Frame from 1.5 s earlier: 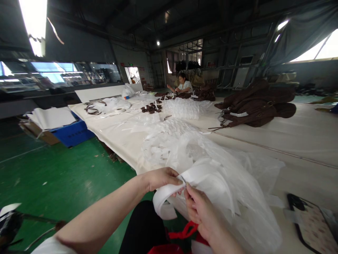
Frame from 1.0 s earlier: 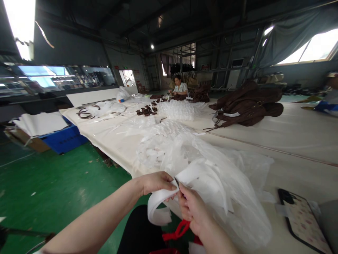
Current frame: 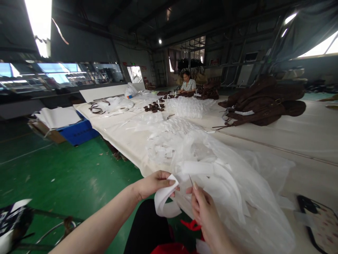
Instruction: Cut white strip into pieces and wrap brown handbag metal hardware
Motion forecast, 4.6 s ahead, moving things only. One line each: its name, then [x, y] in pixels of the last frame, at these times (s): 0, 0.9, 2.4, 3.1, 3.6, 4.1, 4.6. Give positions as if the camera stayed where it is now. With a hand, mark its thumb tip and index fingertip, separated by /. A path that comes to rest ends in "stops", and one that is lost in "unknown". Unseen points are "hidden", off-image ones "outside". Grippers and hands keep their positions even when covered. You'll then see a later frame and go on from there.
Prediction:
pink-handled thread snips: [192, 183] [183, 185] [199, 191] [203, 173] [199, 168] [202, 167] [193, 172]
white foam strip: [165, 193] [166, 194] [168, 199] [170, 195] [173, 187] [167, 188] [165, 190]
left hand: [176, 183]/[179, 189] [180, 186]/[182, 192] [181, 187]/[185, 193] [179, 182]/[184, 189] [187, 176]/[189, 181] [177, 171]/[183, 176] [178, 174]/[181, 180]
right hand: [193, 185]/[188, 197] [186, 185]/[185, 201] [194, 195]/[201, 209] [198, 175]/[195, 184] [190, 176]/[187, 175] [192, 167]/[190, 168] [181, 174]/[182, 172]

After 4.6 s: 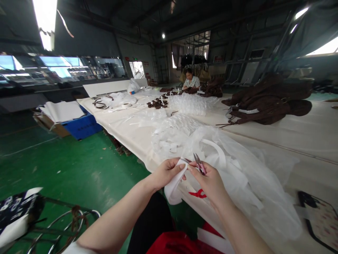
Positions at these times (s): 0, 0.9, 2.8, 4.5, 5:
pink-handled thread snips: [200, 165] [217, 157] [235, 165] hidden [186, 189]
white foam strip: [174, 181] [185, 173] [180, 177] [182, 181] [178, 186]
left hand: [187, 165]/[189, 172] [184, 176]/[186, 178] [188, 177]/[186, 180] [183, 182]/[184, 193] [183, 187]/[182, 192]
right hand: [189, 167]/[189, 165] [208, 156]/[209, 163] [225, 164]/[224, 167] unknown

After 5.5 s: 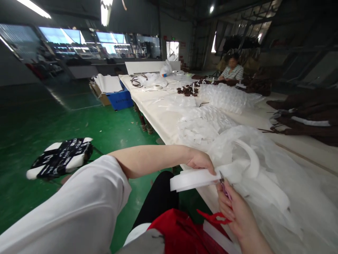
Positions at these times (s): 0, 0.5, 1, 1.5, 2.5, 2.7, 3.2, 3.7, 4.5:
pink-handled thread snips: [224, 186] [234, 179] [243, 172] [239, 170] [284, 189] [276, 177] [289, 185] [226, 188] [217, 183]
white foam strip: [206, 176] [214, 173] [221, 168] [220, 170] [203, 141] [196, 152] [189, 155] [199, 179] [198, 187]
short white foam strip offcut: hidden hidden hidden hidden [237, 179] [239, 169] hidden hidden hidden
left hand: [216, 178]/[215, 179] [228, 175]/[226, 176] [239, 171]/[236, 174] [236, 172]/[233, 175] [203, 149]/[203, 146] [199, 154]/[197, 152] [195, 154]/[190, 152] [200, 185]/[199, 187] [199, 201]/[205, 199]
right hand: [224, 180]/[218, 190] [237, 173]/[227, 183] [248, 169]/[237, 180] [245, 168]/[235, 181] [273, 185]/[268, 187] [272, 178]/[270, 181] [288, 186]/[295, 188] [217, 188]/[210, 188] [207, 184]/[214, 198]

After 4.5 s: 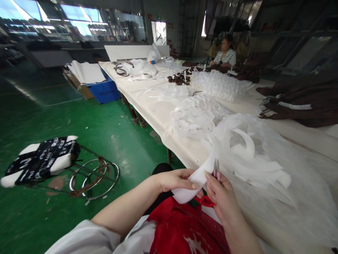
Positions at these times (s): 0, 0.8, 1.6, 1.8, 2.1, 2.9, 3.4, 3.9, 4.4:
pink-handled thread snips: [216, 171] hidden [252, 185] [241, 192] [229, 188] [218, 184] [220, 187] [210, 185] [204, 177]
white foam strip: [198, 178] [180, 167] [226, 159] [208, 162] [213, 164] [210, 164] [202, 167] [204, 169] [201, 171]
left hand: [200, 191]/[205, 188] [181, 169]/[181, 172] [233, 160]/[224, 160] [230, 162]/[221, 161] [229, 165]/[219, 164] [214, 164]/[208, 170] [203, 170]/[198, 174] [209, 174]/[202, 177] [207, 176]/[199, 181]

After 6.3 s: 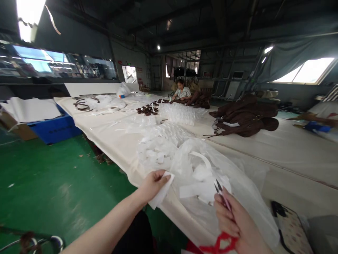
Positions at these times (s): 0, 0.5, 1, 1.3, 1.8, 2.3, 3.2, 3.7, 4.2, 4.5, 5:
pink-handled thread snips: [222, 195] [229, 205] [236, 217] [195, 198] [168, 166] [187, 180] [195, 192] [196, 189] [204, 187] [191, 201] [183, 201]
white foam strip: [162, 190] [187, 167] [193, 160] [176, 210] [138, 200] [150, 194] [176, 203] [176, 203] [177, 198] [176, 189] [176, 196]
large clear plastic bag of long strips: [217, 183] [225, 173] [223, 155] stops
small clear plastic bag of white pieces: [156, 153] [156, 153] [156, 153] [156, 153] [157, 154] [169, 166] [182, 187] stops
left hand: [173, 177]/[172, 184] [195, 156]/[194, 159] [197, 156]/[195, 161] [186, 201]/[186, 191] [141, 195]/[141, 204] [152, 191]/[152, 201] [178, 195]/[182, 211] [174, 195]/[184, 216] [178, 196]/[174, 197] [175, 188]/[170, 191] [176, 194]/[173, 197]

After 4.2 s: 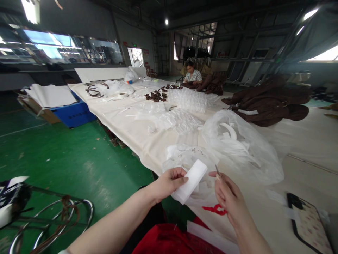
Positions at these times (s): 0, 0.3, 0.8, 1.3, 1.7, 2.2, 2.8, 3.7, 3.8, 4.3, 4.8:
pink-handled thread snips: [218, 174] [204, 186] [196, 185] [196, 185] [195, 185] [193, 184] [188, 182] [187, 178] [187, 178] [195, 177] [194, 174]
white foam strip: [191, 181] [189, 173] [189, 180] [187, 179] [186, 180] [185, 178] [184, 175] [185, 175] [181, 175] [178, 177] [172, 166]
left hand: [192, 180]/[187, 181] [189, 173]/[183, 175] [190, 178]/[186, 181] [187, 178]/[185, 181] [187, 178]/[185, 181] [185, 177]/[183, 180] [184, 176]/[182, 178] [185, 177]/[186, 172] [184, 177]/[186, 171] [183, 170]/[182, 173] [172, 169]/[174, 167]
right hand: [217, 177]/[210, 177] [204, 184]/[199, 196] [198, 182]/[194, 196] [197, 181]/[191, 195] [196, 181]/[191, 195] [195, 182]/[190, 195] [189, 181]/[188, 195] [188, 175]/[187, 190] [188, 175]/[188, 190] [186, 177]/[188, 184] [194, 174]/[190, 182]

